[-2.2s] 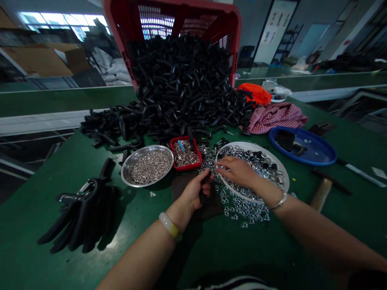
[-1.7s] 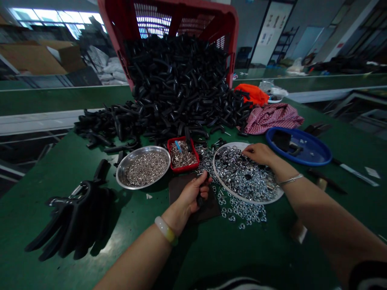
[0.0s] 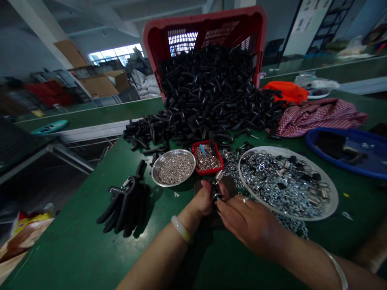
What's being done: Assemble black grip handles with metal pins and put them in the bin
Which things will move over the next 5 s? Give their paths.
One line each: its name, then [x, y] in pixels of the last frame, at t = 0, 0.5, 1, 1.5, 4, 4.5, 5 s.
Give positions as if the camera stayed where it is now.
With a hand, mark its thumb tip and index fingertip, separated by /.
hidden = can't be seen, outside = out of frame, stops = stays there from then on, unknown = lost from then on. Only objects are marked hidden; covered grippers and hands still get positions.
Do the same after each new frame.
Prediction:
black grip handle with metal spring: [216, 193] [217, 185] [215, 185] [218, 190] stops
wooden-handled hammer: [375, 244] [375, 244] [375, 244] [375, 244] hidden hidden [356, 197]
left hand: [201, 177]/[219, 194] [219, 178]/[221, 186] [218, 175]/[217, 180] [220, 179]/[218, 185] [217, 174]/[218, 177] [223, 179]/[221, 180] [223, 187]/[222, 180]
right hand: [226, 214]/[213, 206] [228, 188]/[226, 181] [223, 180]/[225, 183] [225, 181]/[226, 188] unknown

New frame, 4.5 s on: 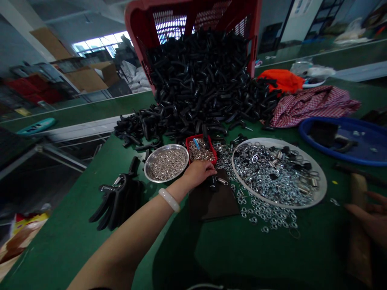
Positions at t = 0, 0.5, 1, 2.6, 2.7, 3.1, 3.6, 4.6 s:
black grip handle with metal spring: [210, 184] [212, 185] [209, 182] [210, 189] [210, 188] [209, 188] [205, 190] [215, 191]
curved black grip handle: [134, 165] [134, 165] [134, 165] [131, 165] [126, 163] [110, 156] [167, 178] [198, 178]
wooden-handled hammer: hidden [344, 184] [233, 179] hidden hidden hidden hidden [368, 232]
left hand: [216, 172]/[214, 173] [215, 180]/[215, 173] [213, 192]/[207, 175] [123, 166]/[129, 164] unknown

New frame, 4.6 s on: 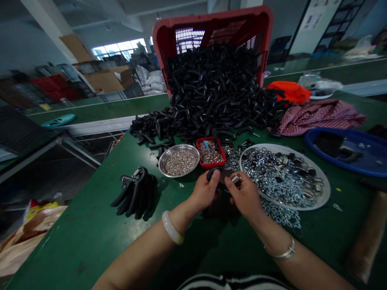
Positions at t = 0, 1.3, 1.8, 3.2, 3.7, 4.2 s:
left hand: [220, 171]/[221, 182] [219, 168]/[223, 178] [220, 168]/[222, 178] [206, 158]/[204, 157] [207, 155]/[206, 153] [216, 169]/[217, 169]
right hand: [225, 178]/[230, 182] [222, 180]/[224, 185] [219, 183]/[221, 185] [216, 155]/[217, 155] [229, 165]/[228, 168] [235, 173]/[232, 173]

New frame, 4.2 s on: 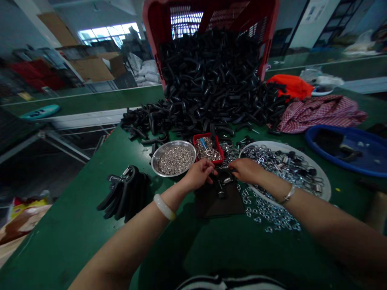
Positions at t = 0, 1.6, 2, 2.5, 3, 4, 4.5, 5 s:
curved black grip handle: [210, 176] hidden hidden hidden hidden hidden [197, 176] [206, 178]
wooden-handled hammer: [375, 209] [375, 209] [375, 209] [375, 209] [337, 199] [289, 186] [381, 228] [371, 228]
left hand: [213, 168]/[215, 168] [225, 203]/[219, 176] [227, 202]/[219, 174] [228, 201]/[219, 168] [228, 201]/[219, 169] [226, 201]/[217, 169] [223, 198]/[219, 177] [210, 159]/[211, 179]
right hand: [233, 172]/[230, 171] [239, 178]/[232, 178] [235, 177]/[231, 177] [269, 181]/[269, 168] unknown

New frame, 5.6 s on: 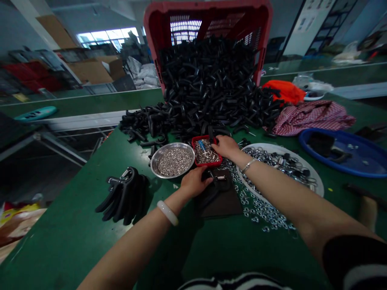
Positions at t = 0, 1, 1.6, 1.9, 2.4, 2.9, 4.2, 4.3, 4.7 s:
curved black grip handle: [206, 174] [204, 174] [204, 175] [204, 174] [203, 175] [203, 176] [199, 183] stops
small blue screwdriver: [203, 147] [196, 137] [235, 168] [233, 169] [232, 170] [226, 170] [205, 141] [201, 142] [194, 147]
left hand: [211, 179]/[207, 166] [212, 179]/[207, 167] [210, 177]/[207, 168] [210, 177]/[207, 168] [207, 179]/[206, 167] [207, 179]/[206, 167] [181, 166]/[179, 161] [177, 168]/[175, 164] [175, 164]/[174, 163]
right hand: [213, 144]/[217, 140] [198, 143]/[199, 140] [225, 171]/[229, 170] [223, 171]/[225, 170] [222, 171]/[227, 170] [218, 172]/[224, 170] [206, 148]/[209, 147] [204, 152]/[208, 151] [183, 162]/[183, 160]

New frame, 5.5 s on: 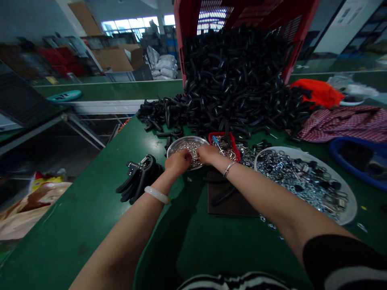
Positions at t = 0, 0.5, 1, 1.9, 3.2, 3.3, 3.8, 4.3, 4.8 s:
left hand: [190, 157]/[190, 156] [199, 160]/[198, 160] [227, 174]/[225, 173] [226, 174]/[225, 173] [232, 175]/[229, 180] [233, 173]/[230, 180] [219, 171]/[222, 170] [219, 172]/[221, 171] [231, 176]/[231, 175]
right hand: [200, 158]/[199, 157] [204, 152]/[203, 153] [246, 172]/[243, 173] [246, 174]/[242, 171] [231, 174]/[230, 173] [233, 172]/[232, 172] [234, 180]/[231, 180] [237, 182]/[232, 182] [237, 194]/[231, 182]

